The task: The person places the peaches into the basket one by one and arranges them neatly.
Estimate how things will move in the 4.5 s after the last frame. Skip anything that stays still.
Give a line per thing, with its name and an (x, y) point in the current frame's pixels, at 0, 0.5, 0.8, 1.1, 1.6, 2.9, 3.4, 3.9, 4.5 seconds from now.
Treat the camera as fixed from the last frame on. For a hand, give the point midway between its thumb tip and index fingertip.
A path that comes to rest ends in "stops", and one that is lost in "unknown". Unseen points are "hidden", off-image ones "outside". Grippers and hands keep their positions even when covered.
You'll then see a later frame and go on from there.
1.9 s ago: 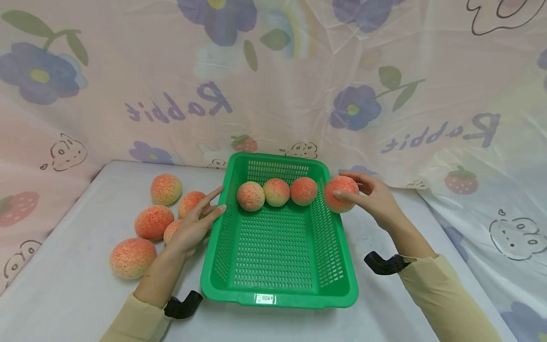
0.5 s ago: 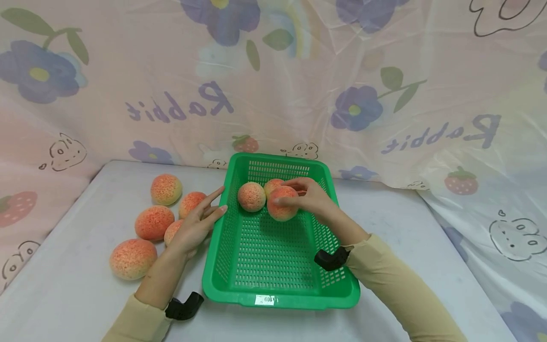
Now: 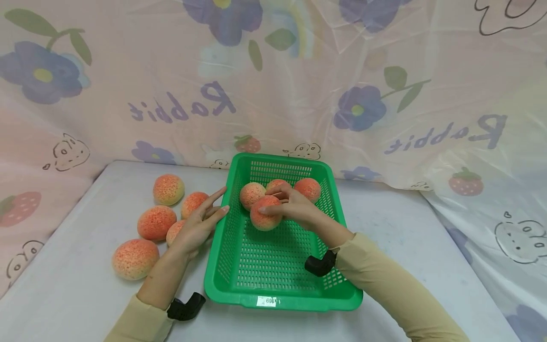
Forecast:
red speckled peach: (266, 213) (257, 221) (254, 225) stops
right hand: (266, 202) (255, 210) (250, 216) (249, 213) (249, 214) (286, 198) (312, 193) (331, 194) (341, 195)

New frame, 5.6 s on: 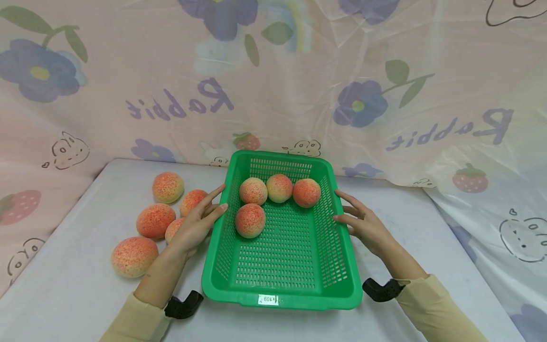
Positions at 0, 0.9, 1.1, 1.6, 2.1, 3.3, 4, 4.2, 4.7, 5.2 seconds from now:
orange-red peach: (194, 202) (194, 202) (194, 202) (194, 202) (194, 202) (198, 200) (195, 192) (196, 189) (203, 180) (221, 168)
left hand: (226, 195) (225, 194) (225, 195) (212, 194) (197, 191) (204, 195) (199, 181) (200, 178) (207, 168) (226, 155)

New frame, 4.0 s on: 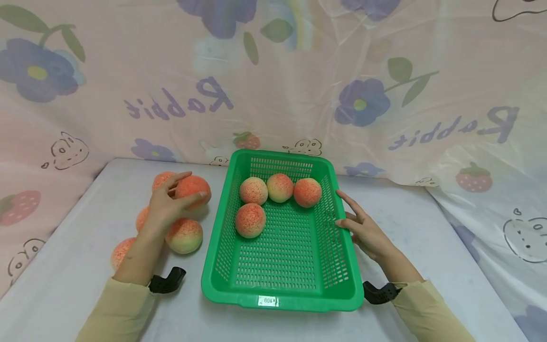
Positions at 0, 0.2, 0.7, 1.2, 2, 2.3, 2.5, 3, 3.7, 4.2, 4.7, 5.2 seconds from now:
orange-red peach: (194, 193) (195, 190) (202, 181) (220, 168) (254, 166) (264, 171) (268, 177) (277, 188) (279, 205) (283, 214) stops
left hand: (198, 182) (199, 178) (206, 168) (225, 156) (262, 156) (270, 161) (275, 167) (281, 180) (290, 200) (290, 204) (297, 192) (295, 179)

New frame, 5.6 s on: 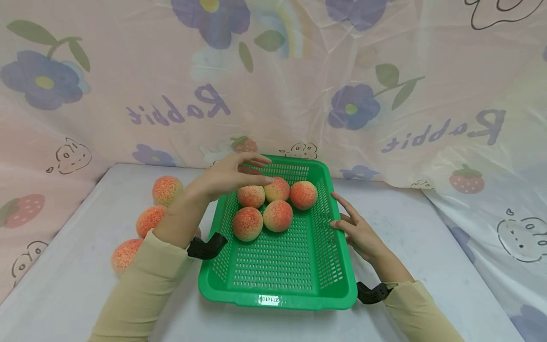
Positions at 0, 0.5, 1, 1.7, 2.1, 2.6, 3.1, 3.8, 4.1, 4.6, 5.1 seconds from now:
yellow-pink peach: (168, 191) (168, 191) (168, 191) (168, 191) (168, 191) (175, 189) (187, 177) (204, 160) (223, 154) (259, 152) (284, 169)
left hand: (272, 172) (234, 167) (201, 160) (169, 166) (168, 176) (170, 180) unknown

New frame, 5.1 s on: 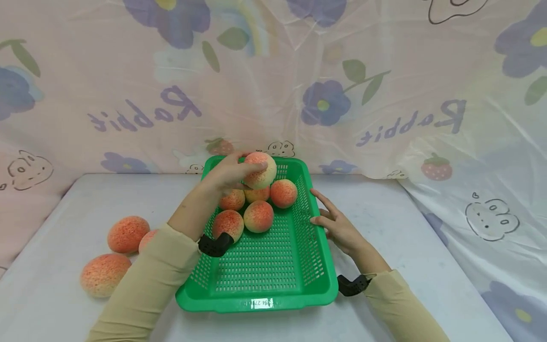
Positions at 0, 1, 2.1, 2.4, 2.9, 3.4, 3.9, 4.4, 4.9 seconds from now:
yellow-pink peach: (259, 170) (284, 205) (288, 221) stops
left hand: (263, 158) (292, 195) (293, 217) (289, 208) (276, 192) (250, 172) (232, 166) (216, 177) (196, 192)

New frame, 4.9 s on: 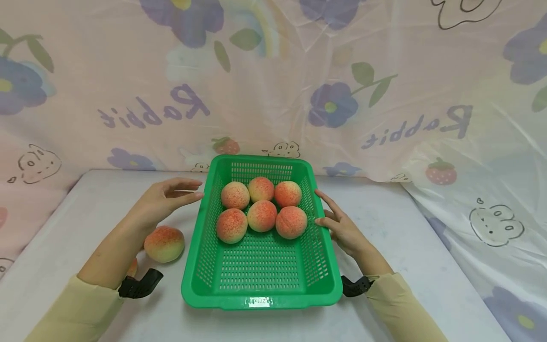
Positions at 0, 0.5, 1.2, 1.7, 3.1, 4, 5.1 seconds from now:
pink and pale green peach: (164, 244) (164, 244) (164, 244) (164, 244) (170, 237) (192, 207) (252, 199)
left hand: (203, 189) (187, 204) (182, 216) (182, 221) (178, 221) (198, 192) (260, 189)

